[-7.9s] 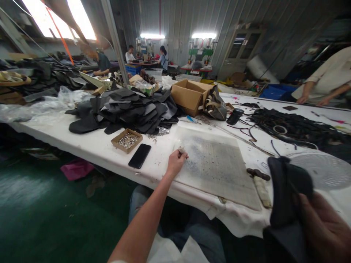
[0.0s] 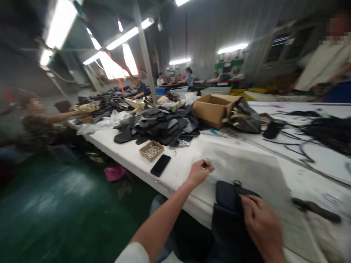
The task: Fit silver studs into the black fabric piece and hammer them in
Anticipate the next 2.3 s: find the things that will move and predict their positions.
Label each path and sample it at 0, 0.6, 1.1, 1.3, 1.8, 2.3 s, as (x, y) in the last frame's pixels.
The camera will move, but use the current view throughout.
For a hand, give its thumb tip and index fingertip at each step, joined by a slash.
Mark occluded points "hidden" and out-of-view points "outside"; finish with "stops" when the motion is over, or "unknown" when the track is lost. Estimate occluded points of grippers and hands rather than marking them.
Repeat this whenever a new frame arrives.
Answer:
small white-topped punch tool: (207, 164) (235, 172) (236, 176) (237, 177) (237, 176) (243, 183)
left hand: (216, 169)/(213, 169) (246, 180)/(240, 179) (247, 186)/(241, 184) (248, 186)/(243, 185) (245, 184)/(241, 184) (245, 189)/(245, 192)

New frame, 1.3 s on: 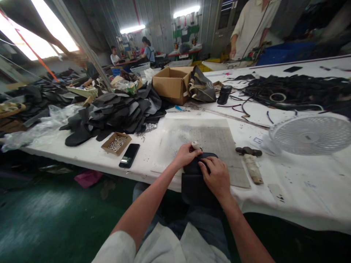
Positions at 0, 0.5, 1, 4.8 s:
hammer with wrapped handle: (252, 164) (252, 164) (252, 164) (244, 145)
right hand: (201, 163)/(202, 161) (201, 163)/(201, 161) (201, 163)/(202, 161) (236, 149)/(242, 137)

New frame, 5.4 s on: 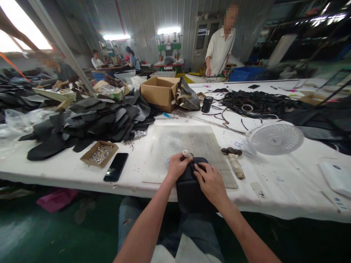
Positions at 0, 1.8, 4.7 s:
small white-topped punch tool: (186, 154) (179, 149) hidden
left hand: (192, 157)/(192, 159) (188, 152)/(185, 151) unknown

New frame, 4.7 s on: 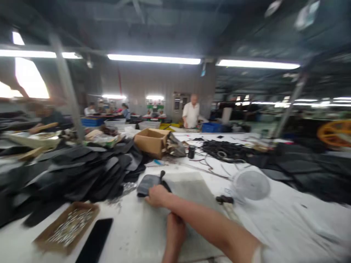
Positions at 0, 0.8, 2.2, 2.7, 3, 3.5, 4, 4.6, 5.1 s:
black fabric pouch piece: (151, 185) (202, 215) (219, 235) (277, 230) (245, 240) (212, 251) (210, 253) (209, 251) (205, 249)
small white-topped punch tool: hidden (173, 200) (179, 206) (178, 205) (179, 207) (177, 206) (180, 205) (181, 201) (185, 195)
right hand: (147, 199)/(153, 199) (218, 230)/(214, 231) (212, 216)/(213, 212) (307, 241)/(301, 214) unknown

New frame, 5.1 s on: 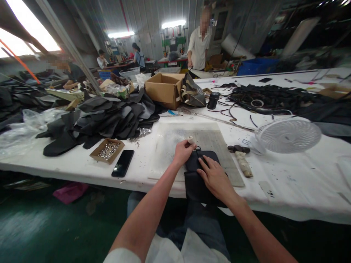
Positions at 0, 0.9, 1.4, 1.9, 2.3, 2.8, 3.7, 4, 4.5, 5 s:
hammer with wrapped handle: (241, 159) (241, 159) (241, 159) (241, 159) (241, 159) (241, 159) (242, 157) (230, 153) (213, 146) (212, 146)
small white-topped punch tool: (190, 141) (196, 144) (196, 145) (193, 144) (195, 144) (195, 145) (202, 149) stops
left hand: (196, 145)/(195, 146) (202, 149)/(200, 149) (202, 149)/(200, 150) (201, 147)/(199, 148) (203, 149)/(200, 150) (201, 149)/(200, 150) (203, 154)/(204, 155) stops
right hand: (199, 169)/(198, 158) (199, 171)/(200, 159) (199, 171)/(200, 159) (199, 171)/(200, 159) (200, 170)/(200, 159) (200, 171)/(200, 160) (231, 158)/(241, 155) unknown

